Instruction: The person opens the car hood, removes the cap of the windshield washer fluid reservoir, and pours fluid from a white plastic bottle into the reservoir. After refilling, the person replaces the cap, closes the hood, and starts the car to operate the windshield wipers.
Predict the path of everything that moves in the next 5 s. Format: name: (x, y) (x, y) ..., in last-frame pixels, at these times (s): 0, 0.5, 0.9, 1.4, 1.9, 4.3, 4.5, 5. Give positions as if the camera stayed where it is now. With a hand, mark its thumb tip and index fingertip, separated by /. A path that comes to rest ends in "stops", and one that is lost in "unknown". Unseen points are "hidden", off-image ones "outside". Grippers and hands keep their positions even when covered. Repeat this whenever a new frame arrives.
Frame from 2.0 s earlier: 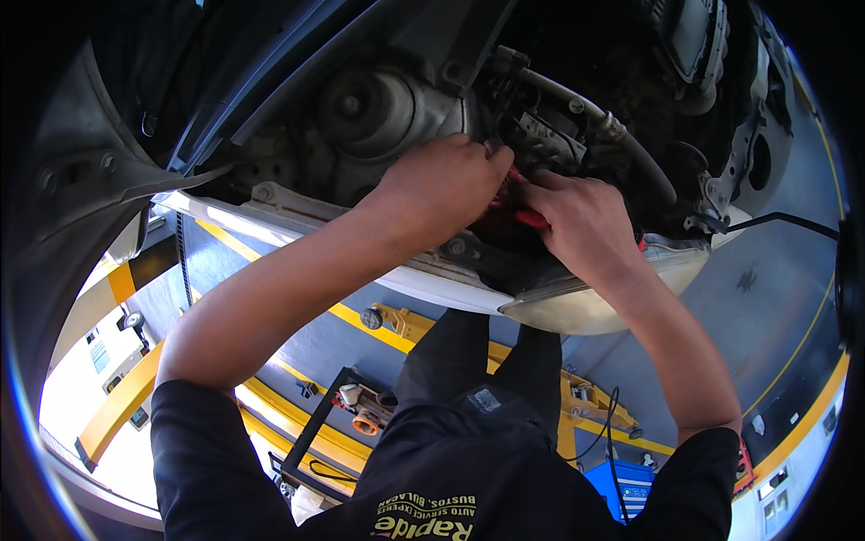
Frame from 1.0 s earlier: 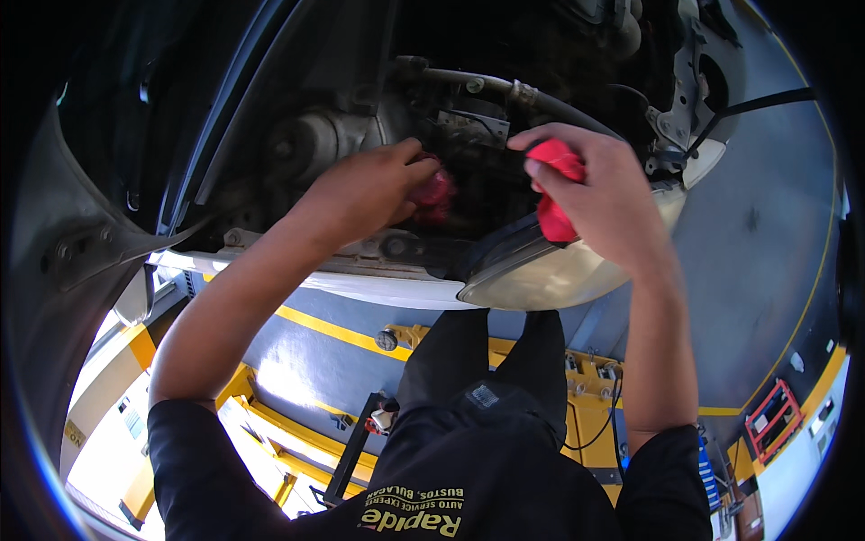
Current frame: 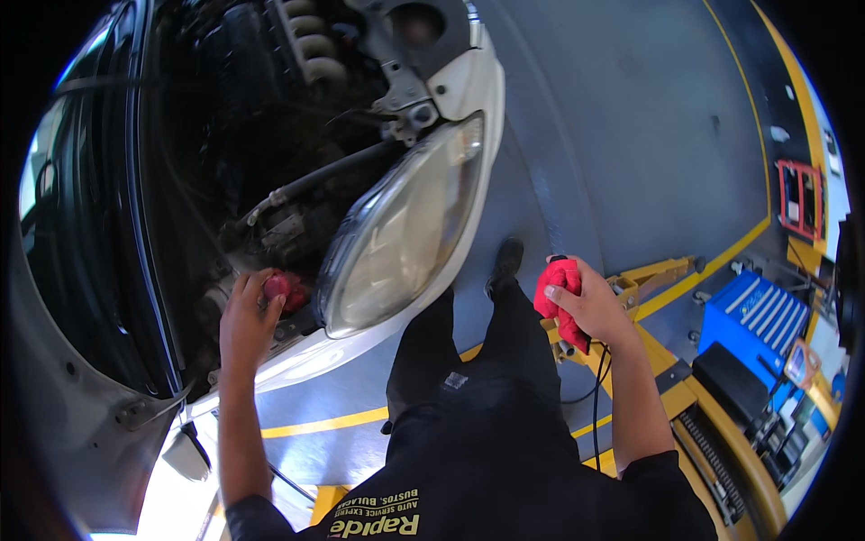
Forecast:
red and black rag: (561, 298) (595, 351) (481, 303) (529, 230) (414, 43) hidden hidden outside
black hood prop rod: (203, 87) (203, 87) (203, 87) (203, 87) (203, 87) outside outside outside
left hand: (285, 302)/(276, 277) (592, 351)/(583, 329) (492, 284)/(471, 276) (527, 205)/(507, 189) outside/(271, 6) outside outside outside
right hand: (550, 284)/(550, 268) (606, 334)/(588, 333) (720, 281)/(712, 275) (741, 173)/(732, 167) unknown

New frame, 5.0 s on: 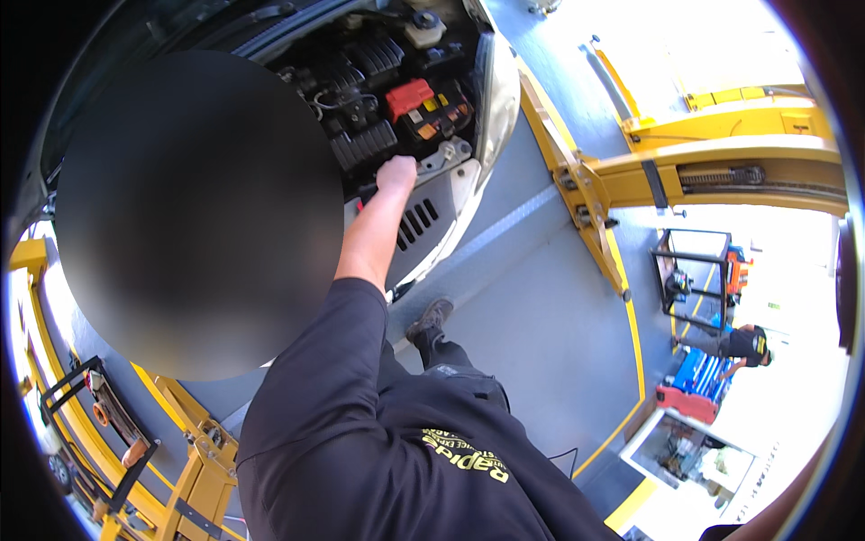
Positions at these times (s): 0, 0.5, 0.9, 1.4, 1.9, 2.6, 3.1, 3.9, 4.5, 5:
red and black rag: (362, 204) (194, 469) (275, 493) (326, 380) (331, 382) (509, 274) (629, 134) outside outside outside
white car hood: hidden hidden (269, 150) (270, 176) (459, 19) stops
black hood prop rod: (427, 166) (415, 395) hidden hidden hidden hidden hidden hidden hidden hidden
left hand: (415, 172)/(411, 170) (93, 449)/(78, 377) (209, 489)/(202, 469) (300, 372)/(299, 354) (308, 375)/(308, 359) (435, 260)/(440, 270) (557, 141)/(555, 140) outside outside outside

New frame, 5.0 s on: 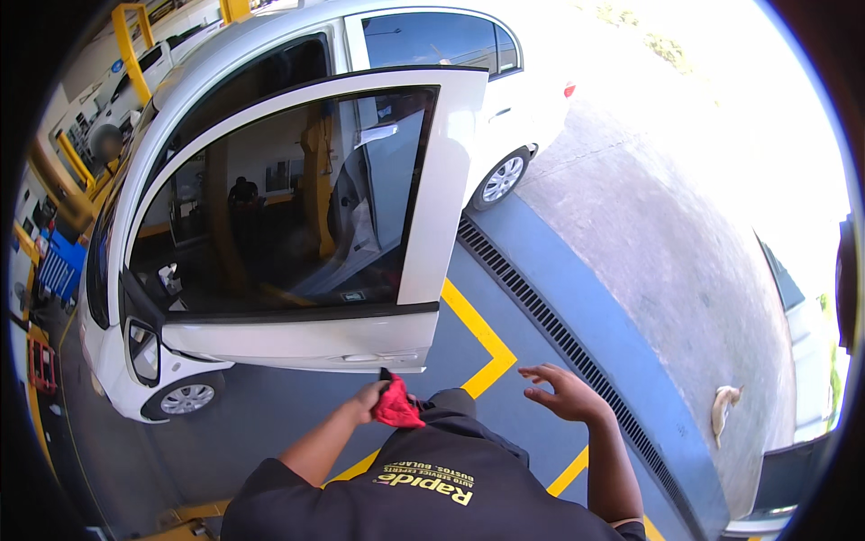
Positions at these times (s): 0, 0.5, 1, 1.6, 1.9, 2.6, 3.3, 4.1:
red and black rag: (397, 403) (359, 372) (444, 392) (437, 381) (446, 410) (477, 386) (414, 384) (348, 379)
white driver's car door: (304, 243) (312, 256) (277, 295) (282, 345) (294, 380) (262, 356) (244, 359) (241, 347)
left hand: (389, 382)/(401, 389) (340, 366)/(337, 371) (411, 396)/(418, 391) (426, 388)/(427, 400) (436, 419)/(445, 429) (456, 415)/(462, 418) (319, 354)/(320, 373) (335, 387)/(342, 409)
right hand: (526, 391)/(524, 370) (574, 273)/(566, 271) (489, 223)/(480, 225) (413, 209)/(406, 215) (329, 227)/(321, 237) (251, 218)/(255, 220) (230, 195)/(233, 194) (181, 159)/(176, 178)

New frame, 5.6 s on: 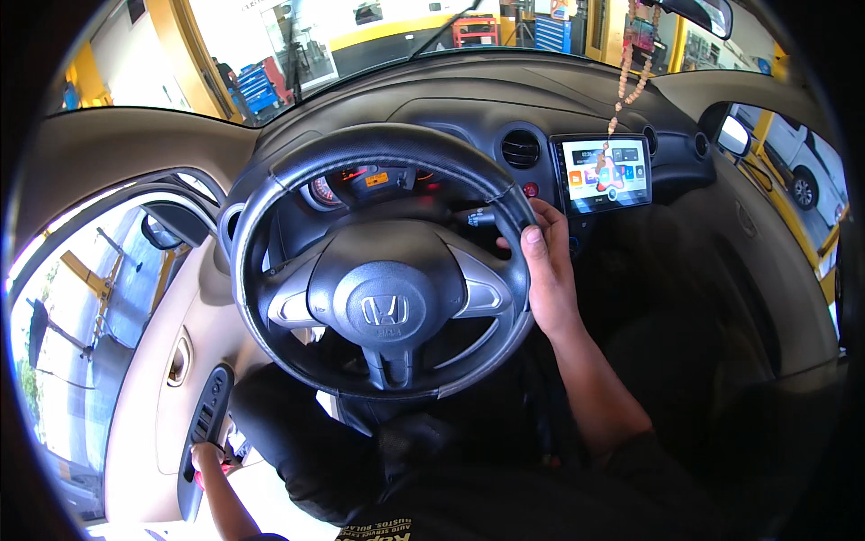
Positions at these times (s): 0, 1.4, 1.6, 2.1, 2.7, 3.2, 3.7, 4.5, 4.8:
red and black rag: (200, 476) (293, 491) (232, 407) (217, 296) (237, 245) (481, 211) (525, 240) (574, 383) (446, 434)
white driver's car door: (155, 372) (194, 397) stops
Honda steering wheel: (383, 277) (383, 277) (383, 277) (397, 279) (403, 284) (374, 275) (360, 270) (374, 260) (393, 262)
left hand: (218, 456)/(195, 449) (293, 483)/(283, 484) (234, 394)/(222, 383) (201, 260)/(197, 242) (234, 203)/(213, 189) (536, 185)/(495, 153) (565, 311)/(556, 298) (612, 376)/(586, 351) (474, 419)/(472, 415)
right hand: (533, 226)/(530, 204) (553, 353)/(563, 348) (546, 377)/(559, 374) (586, 387)/(585, 395) (573, 378)/(580, 377) (549, 296)/(557, 279) (559, 307)/(571, 290) (564, 315)/(575, 300) (568, 320)/(585, 302)

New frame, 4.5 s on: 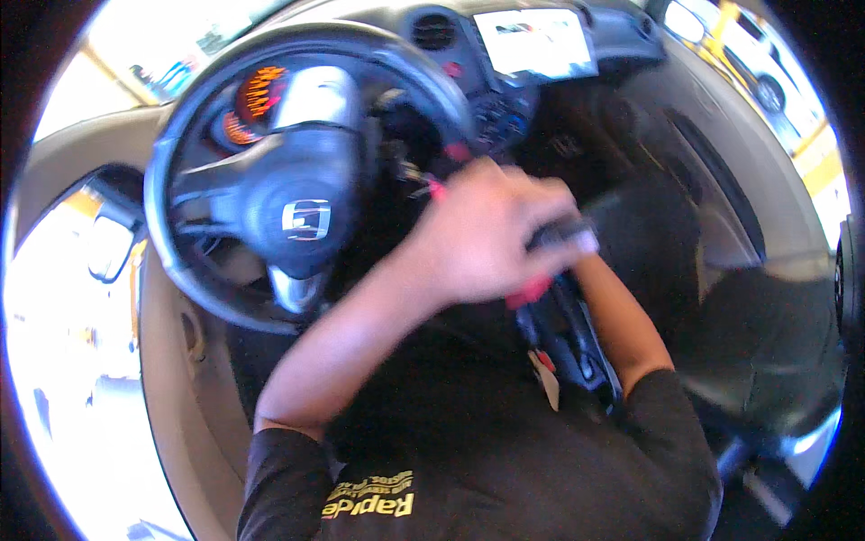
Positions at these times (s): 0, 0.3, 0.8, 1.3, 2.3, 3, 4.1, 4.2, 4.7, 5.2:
red and black rag: (538, 264) (405, 346) (395, 312) (505, 305) (518, 204) (497, 179) (514, 173) (513, 173) (507, 175) (508, 180)
Honda steering wheel: (308, 189) (332, 184) (371, 172) (349, 173) (305, 179) (297, 177) (344, 159) (344, 159) (320, 180) (313, 185)
black gear shift lever: (537, 203) (536, 204) (530, 228) (530, 228) (528, 213) (513, 191) (524, 185) (533, 198) (521, 187) (524, 191)
left hand: (580, 250)/(545, 226) (429, 321)/(430, 320) (395, 288)/(393, 258) (217, 238)/(189, 218) (200, 192)/(161, 170) outside (540, 87)/(530, 51) (531, 145)/(535, 100) (328, 34)/outside (216, 204)/(185, 173)
right hand: (521, 208)/(531, 191) (528, 213)/(542, 193) (536, 282)/(530, 241) (525, 333)/(490, 293) (520, 219)/(529, 196) (503, 192)/(512, 179) (513, 186)/(523, 171) (510, 187)/(518, 170) (509, 192)/(520, 176) (511, 196)/(523, 182)

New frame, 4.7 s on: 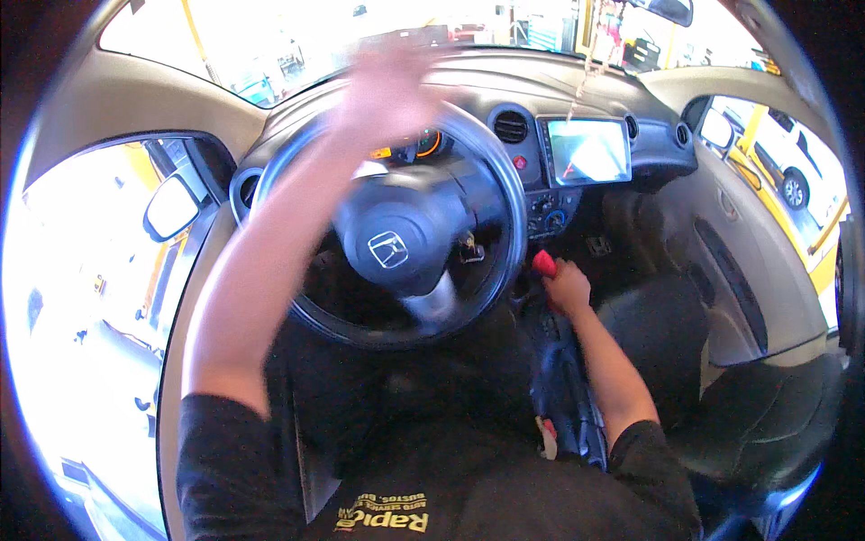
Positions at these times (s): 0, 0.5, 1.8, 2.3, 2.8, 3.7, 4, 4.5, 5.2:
red and black rag: (545, 264) (545, 268) (568, 248) (573, 252) (552, 238) (541, 243) (535, 245) (532, 240) (546, 244)
Honda steering wheel: (389, 227) (390, 223) (419, 229) (415, 222) (423, 225) (494, 243) (499, 260) (493, 251) (485, 247)
black gear shift lever: (556, 276) (558, 280) (578, 259) (581, 252) (566, 246) (563, 253) (557, 255) (554, 248) (567, 252)
left hand: (442, 108)/(431, 67) (314, 211)/(301, 173) (365, 96)/(345, 108) (396, 64)/(361, 100) (383, 64)/(345, 104) (584, 167)/(557, 168) (577, 172)/(556, 172) (565, 168)/(546, 169) (581, 174)/(563, 174)
right hand: (544, 278)/(556, 266) (545, 283)/(558, 272) (561, 260)/(569, 249) (563, 246)/(569, 235) (550, 246)/(557, 236) (551, 256)/(554, 247) (548, 259)/(551, 248) (542, 256)/(548, 243) (555, 257)/(560, 245)

